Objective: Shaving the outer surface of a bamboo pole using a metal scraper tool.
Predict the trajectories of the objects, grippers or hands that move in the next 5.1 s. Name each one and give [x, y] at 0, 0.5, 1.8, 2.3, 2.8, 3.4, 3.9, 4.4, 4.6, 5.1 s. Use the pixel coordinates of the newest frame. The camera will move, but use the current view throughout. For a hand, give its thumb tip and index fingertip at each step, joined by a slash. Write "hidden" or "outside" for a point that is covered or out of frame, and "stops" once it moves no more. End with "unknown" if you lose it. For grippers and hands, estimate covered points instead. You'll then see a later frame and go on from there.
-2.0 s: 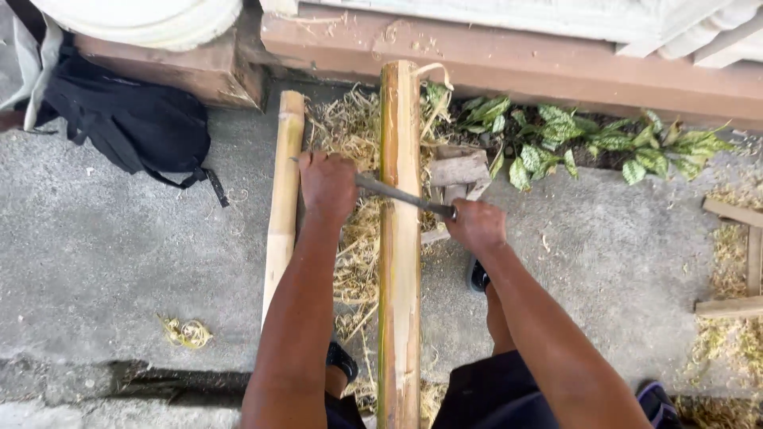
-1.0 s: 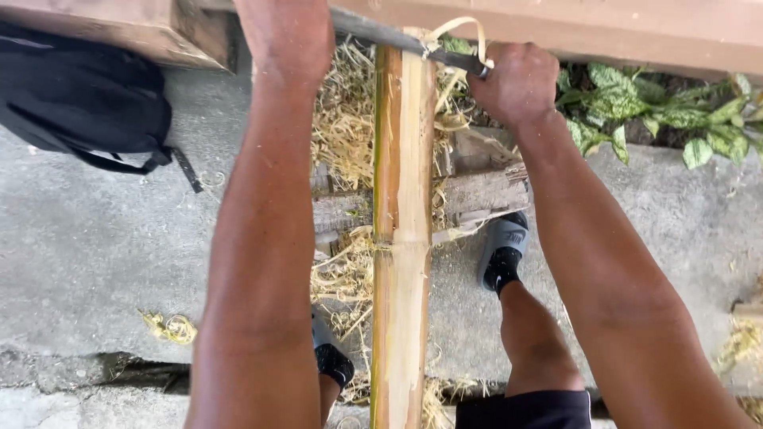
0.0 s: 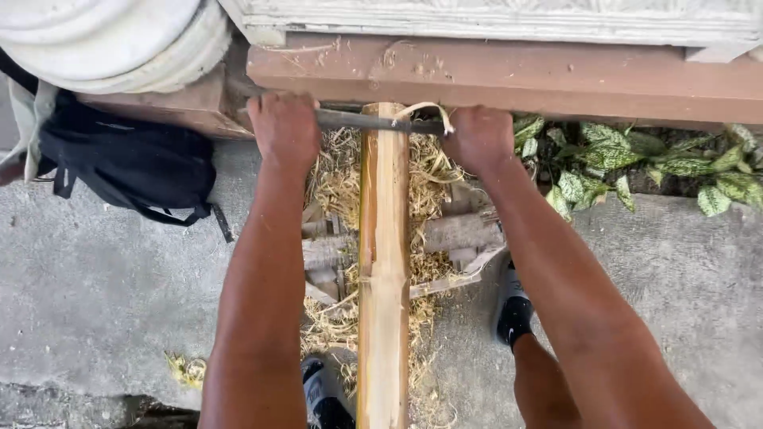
long metal scraper blade: [376, 123] [376, 154] [385, 212] [379, 170] [373, 108] [366, 229] [373, 160] [376, 96] [368, 140] [380, 297]
left hand: [306, 118]/[306, 109] [316, 139]/[312, 140] [325, 206]/[329, 195] [319, 167]/[322, 168] [304, 108]/[308, 105] [309, 218]/[308, 222] [307, 151]/[309, 159] unknown
right hand: [451, 137]/[458, 124] [443, 166]/[456, 171] [458, 222]/[475, 217] [442, 166]/[462, 166] [443, 105]/[462, 115] [424, 236]/[434, 237] [430, 175]/[456, 174] [446, 108]/[457, 111] [444, 153]/[456, 155] [443, 312]/[455, 310]

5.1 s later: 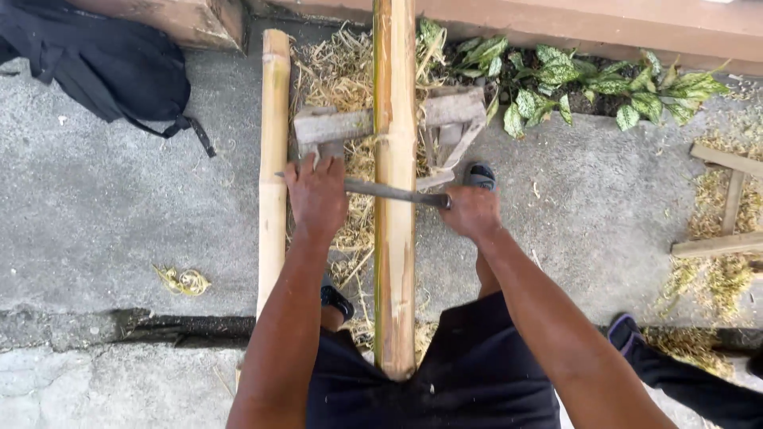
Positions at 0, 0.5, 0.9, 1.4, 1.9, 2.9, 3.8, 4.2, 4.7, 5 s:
long metal scraper blade: [389, 192] [391, 192] [387, 144] [397, 295] [398, 105] [395, 197] [408, 123] [405, 247] [403, 218] [405, 249]
left hand: [335, 179]/[337, 162] [352, 193]/[328, 197] [344, 134]/[326, 128] [359, 285]/[341, 285] [354, 101]/[336, 104] [345, 196]/[335, 203] [357, 124]/[343, 127] [350, 234]/[344, 238] [356, 211]/[344, 213] [355, 255]/[345, 256]
right hand: [440, 205]/[450, 204] [446, 200]/[455, 198] [434, 152]/[452, 146] [449, 287]/[458, 289] [448, 122]/[465, 126] [448, 202]/[455, 197] [448, 144]/[466, 150] [452, 242]/[460, 247] [450, 227]/[462, 226] [457, 257]/[465, 255]

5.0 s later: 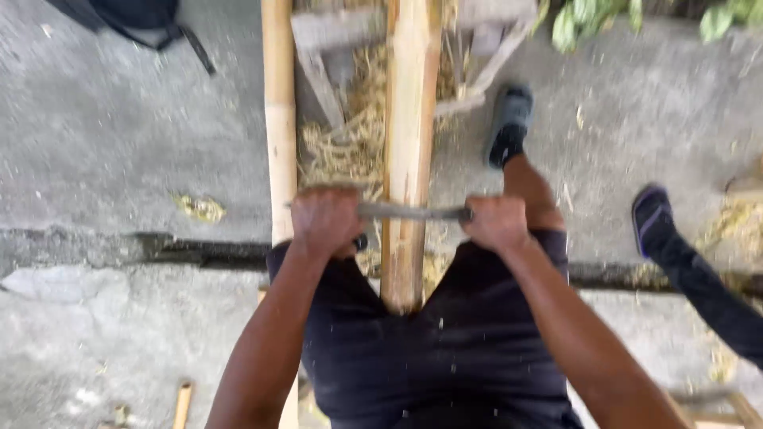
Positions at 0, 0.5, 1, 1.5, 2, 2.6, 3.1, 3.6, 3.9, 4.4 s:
long metal scraper blade: [408, 212] [408, 212] [408, 216] [416, 232] [417, 238] [416, 212] [417, 227] [414, 226] [399, 185] [406, 182]
left hand: [353, 217]/[343, 218] [358, 217]/[348, 218] [352, 216]/[344, 217] [362, 224]/[350, 230] [360, 227]/[354, 227] [354, 209]/[348, 219] [362, 214]/[353, 224] [356, 216]/[350, 227] [348, 189]/[342, 192] [343, 174]/[340, 178]
right hand: [463, 222]/[473, 220] [460, 218]/[470, 218] [460, 218]/[474, 221] [463, 235]/[477, 240] [470, 230]/[478, 227] [470, 214]/[482, 213] [470, 222]/[479, 218] [462, 223]/[476, 224] [461, 203]/[471, 198] [463, 189]/[470, 180]

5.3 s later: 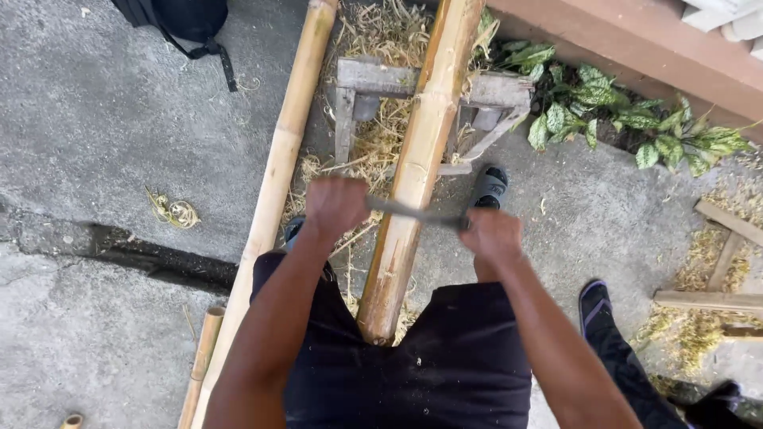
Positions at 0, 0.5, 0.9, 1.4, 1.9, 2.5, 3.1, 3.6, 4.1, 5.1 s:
long metal scraper blade: [410, 212] [405, 232] [409, 203] [429, 146] [422, 182] [413, 245] [429, 133] [412, 231] [431, 102] [409, 245]
left hand: [361, 200]/[351, 206] [366, 204]/[343, 217] [358, 190]/[352, 196] [375, 130]/[370, 134] [371, 161]/[362, 168] [359, 215]/[354, 226] [378, 113]/[379, 112] [370, 201]/[356, 210] [386, 74]/[380, 76] [364, 222]/[349, 235]
right hand: [462, 231]/[469, 227] [464, 238]/[472, 235] [463, 221]/[470, 222] [479, 166]/[490, 170] [466, 198]/[475, 198] [460, 253]/[469, 257] [476, 154]/[483, 157] [454, 244]/[461, 252] [475, 133]/[476, 137] [460, 261]/[464, 264]

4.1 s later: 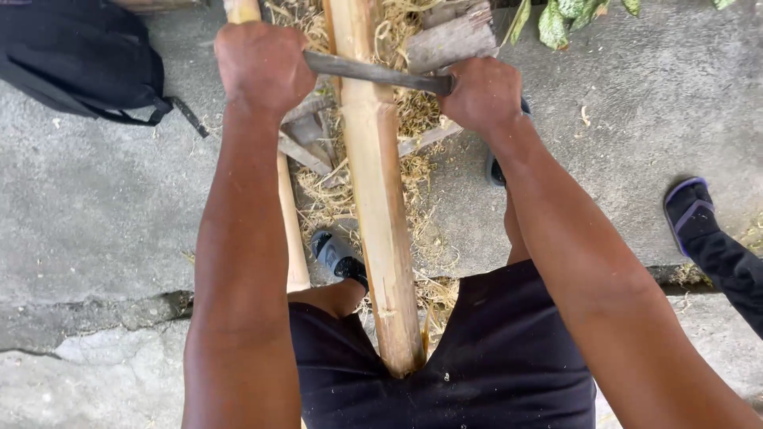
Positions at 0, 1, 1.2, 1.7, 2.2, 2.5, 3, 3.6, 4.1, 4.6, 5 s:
long metal scraper blade: [372, 74] [402, 257] [393, 184] [384, 173] [402, 245] [385, 113] [404, 234] [386, 127] [387, 119] [420, 296] [397, 238]
left hand: [299, 67]/[293, 71] [343, 248]/[332, 266] [325, 183]/[317, 198] [309, 171]/[310, 175] [357, 249]/[329, 266] [316, 114]/[310, 127] [337, 224]/[329, 242] [318, 132]/[305, 151] [326, 120]/[306, 136] [354, 291]/[347, 303] [333, 244]/[329, 258]
right hand: [446, 89]/[450, 90] [467, 258]/[476, 256] [458, 188]/[473, 183] [451, 171]/[459, 160] [466, 239]/[484, 241] [454, 123]/[469, 119] [467, 230]/[482, 223] [445, 132]/[467, 124] [454, 132]/[463, 120] [479, 294]/[488, 288] [472, 235]/[483, 233]

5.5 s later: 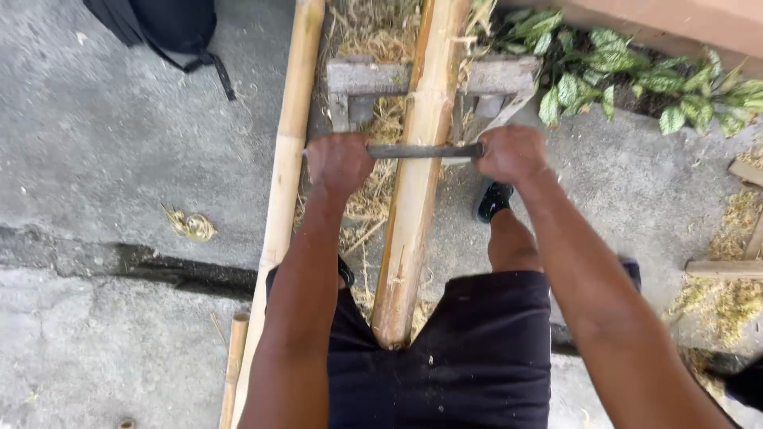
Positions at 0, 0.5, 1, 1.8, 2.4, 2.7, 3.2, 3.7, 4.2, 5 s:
long metal scraper blade: [421, 151] [424, 146] [426, 160] [415, 202] [416, 224] [435, 156] [433, 166] [422, 228] [428, 219] [426, 259]
left hand: [357, 155]/[358, 159] [366, 146]/[362, 158] [370, 153]/[367, 152] [361, 192]/[352, 203] [366, 208]/[351, 221] [383, 139]/[378, 144] [386, 148]/[383, 146] [381, 204]/[379, 199] [384, 198]/[378, 198] [387, 243]/[383, 235]
right hand: [479, 166]/[486, 162] [483, 155]/[488, 154] [476, 169]/[488, 164] [465, 213]/[470, 208] [460, 241]/[467, 233] [480, 172]/[487, 175] [485, 192]/[485, 188] [460, 248]/[464, 260] [468, 243]/[473, 254] [461, 280]/[465, 283]

